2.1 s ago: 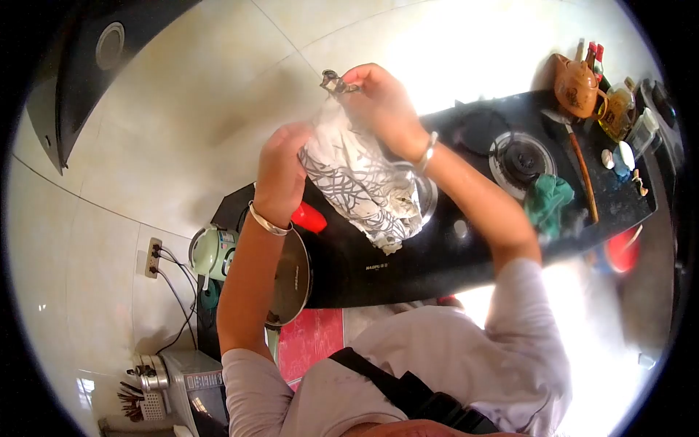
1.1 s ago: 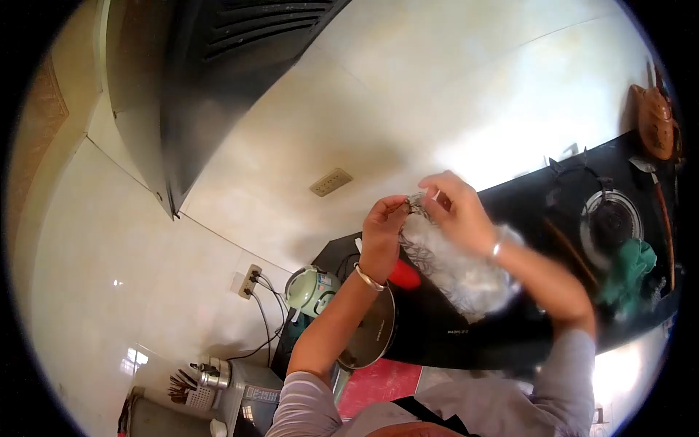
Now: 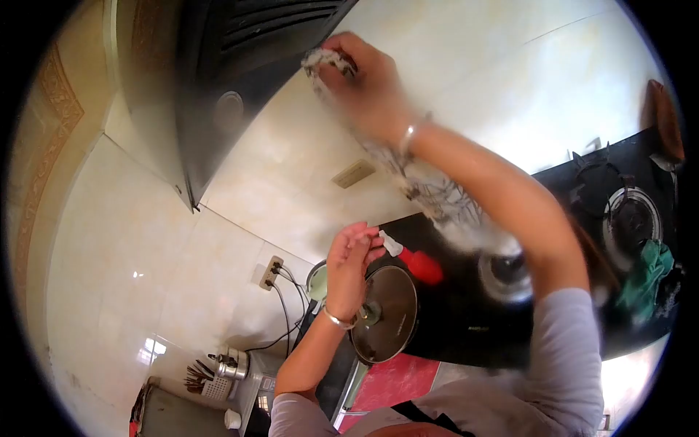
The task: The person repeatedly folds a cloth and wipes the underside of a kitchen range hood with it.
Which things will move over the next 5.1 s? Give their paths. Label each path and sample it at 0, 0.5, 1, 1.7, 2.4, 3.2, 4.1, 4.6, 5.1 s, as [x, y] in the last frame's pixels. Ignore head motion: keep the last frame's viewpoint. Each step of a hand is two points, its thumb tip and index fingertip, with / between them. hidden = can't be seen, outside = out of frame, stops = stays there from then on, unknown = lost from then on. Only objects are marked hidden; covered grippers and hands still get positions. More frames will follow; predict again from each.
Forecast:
white cloth with grey branch pattern: [421, 186] [360, 76] [386, 191] [411, 166] [396, 180] [398, 158] [480, 167] [492, 148] [470, 95]
left hand: [363, 237]/[365, 224] [338, 299]/[341, 289] [336, 307]/[338, 295] [339, 306]/[343, 295] [329, 335]/[332, 324] [329, 335]/[332, 324] [311, 361]/[312, 348] [318, 358]/[321, 346] [322, 349]/[326, 340]
right hand: [322, 70]/[326, 56] [263, 53]/[261, 36] [252, 72]/[244, 51] [298, 31]/[298, 20] [245, 72]/[237, 46] [286, 45]/[285, 27] [317, 18]/outside [343, 8]/[348, 4] [342, 8]/[346, 1]

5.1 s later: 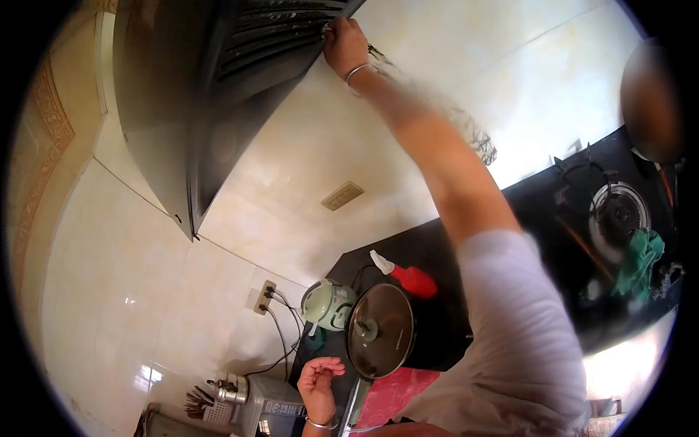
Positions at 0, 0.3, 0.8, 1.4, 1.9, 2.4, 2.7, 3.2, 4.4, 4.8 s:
white cloth with grey branch pattern: [453, 115] [427, 148] [431, 212] [456, 275] [471, 270] [466, 277] [465, 285] [470, 276] [464, 229] [448, 229]
left hand: [326, 369]/[330, 360] [329, 365]/[334, 358] [364, 319]/[373, 312] [416, 253]/[426, 234] [431, 241]/[437, 239] [431, 238]/[437, 234] [435, 238]/[440, 234] [443, 224]/[440, 210] [409, 157]/[407, 156] [387, 144]/[390, 141]
right hand: [329, 34]/[333, 27] [342, 35]/[341, 26] [392, 129]/[386, 118] [444, 219]/[437, 210] [476, 213]/[471, 208] [463, 236]/[457, 208] [458, 248]/[457, 211] [461, 223]/[460, 211] [419, 162]/[421, 154] [390, 148]/[383, 143]

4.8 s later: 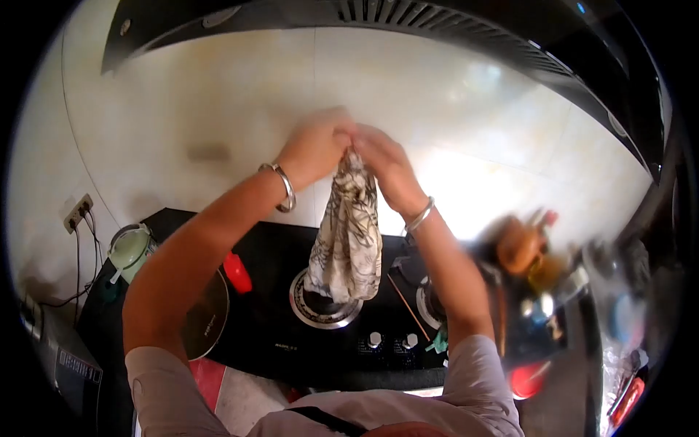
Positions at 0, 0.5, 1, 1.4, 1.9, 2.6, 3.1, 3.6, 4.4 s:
white cloth with grey branch pattern: [349, 229] [344, 221] [340, 217] [345, 228] [347, 236] [345, 230] [358, 148] [351, 137] [343, 137]
left hand: [342, 134]/[346, 134] [341, 131]/[343, 132] [339, 123]/[340, 123] [335, 118]/[336, 115] [345, 137]/[341, 135] [345, 117]/[347, 114] [238, 229]/[244, 226] [194, 284]/[198, 283] [177, 291]/[182, 289]
right hand: [358, 139]/[345, 131] [363, 144]/[358, 143] [355, 143]/[353, 132] [344, 146]/[345, 133] [349, 141]/[355, 137] [364, 121]/[365, 115] [371, 38]/[372, 33] [373, 24]/[373, 26] [369, 26]/[370, 26]

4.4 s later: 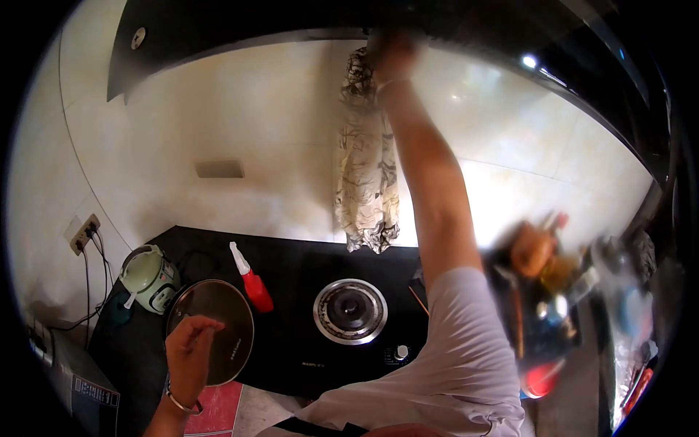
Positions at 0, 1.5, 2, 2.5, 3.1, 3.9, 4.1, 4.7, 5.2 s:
white cloth with grey branch pattern: [366, 153] [369, 153] [370, 156] [370, 163] [360, 166] [361, 202] [366, 206] [368, 220] [383, 218]
left hand: [210, 329]/[215, 326] [191, 335]/[196, 333] [186, 342]/[193, 340] [193, 343]/[200, 340] [184, 351]/[192, 349] [195, 384]/[200, 382] [195, 398]/[199, 393] [211, 407]/[215, 401] [231, 401]/[233, 394]
right hand: [388, 37]/[389, 37] [387, 34]/[391, 40] [382, 37]/[385, 46] [384, 37]/[385, 39] [388, 34]/[386, 32] [400, 18]/[395, 13] [409, 14]/[405, 16] [415, 15]/[412, 12] [421, 15]/[422, 12]

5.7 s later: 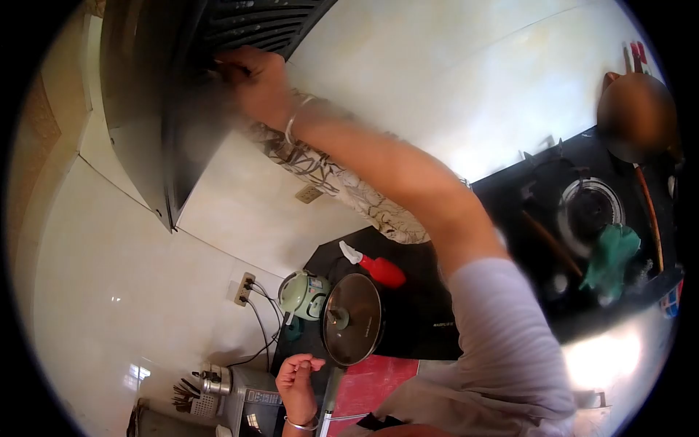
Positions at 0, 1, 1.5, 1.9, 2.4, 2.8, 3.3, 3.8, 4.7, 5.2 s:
white cloth with grey branch pattern: [333, 180] [396, 191] [421, 235] [430, 250] [434, 260] [428, 247] [424, 246] [436, 253] [414, 228] [386, 192]
left hand: [305, 361]/[308, 357] [336, 327]/[343, 320] [359, 204]/[362, 202] [368, 216]/[370, 216] [362, 208]/[364, 213] [361, 210]/[360, 204] [348, 200]/[348, 194] [343, 195]/[349, 189] [299, 168]/[303, 164] [297, 244]/[303, 238]
right hand: [228, 66]/[218, 57] [315, 99]/[305, 94] [359, 157]/[350, 156] [379, 182]/[364, 177] [389, 218]/[377, 208] [378, 192]/[373, 187] [368, 189]/[360, 184] [364, 203]/[361, 198] [323, 169]/[324, 166] [253, 53]/[254, 58]

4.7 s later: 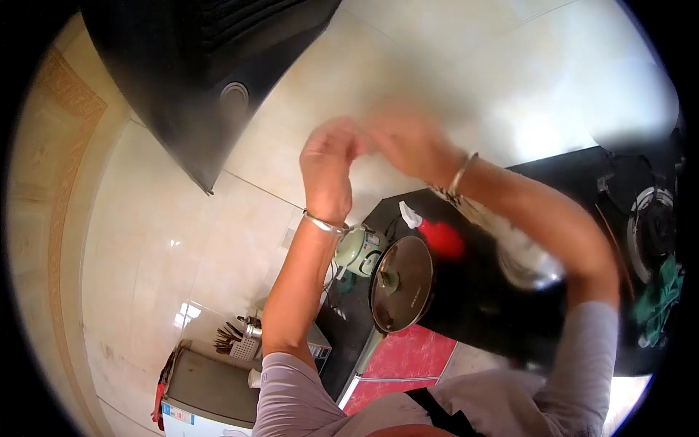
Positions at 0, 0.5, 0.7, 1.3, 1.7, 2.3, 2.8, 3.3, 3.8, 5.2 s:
white cloth with grey branch pattern: [475, 213] [445, 167] [461, 170] [448, 193] [441, 193] [486, 140] [406, 171] [404, 131] [455, 185] [549, 207]
left hand: [346, 127]/[351, 123] [341, 213]/[348, 206] [333, 235]/[340, 229] [324, 267]/[331, 261] [315, 283]/[321, 279] [314, 297]/[320, 293] [321, 299]/[327, 295] [328, 295]/[334, 291] [367, 185]/[377, 178] [464, 105]/[472, 109]
right hand: [373, 131]/[374, 127] [268, 3]/[272, 9] [262, 13]/[260, 11] [257, 16]/[256, 6] [253, 23]/[248, 9] [232, 30]/[228, 19] [237, 22]/[224, 14] [274, 17]/[265, 12] [339, 60]/[340, 53] [541, 103]/[531, 86]

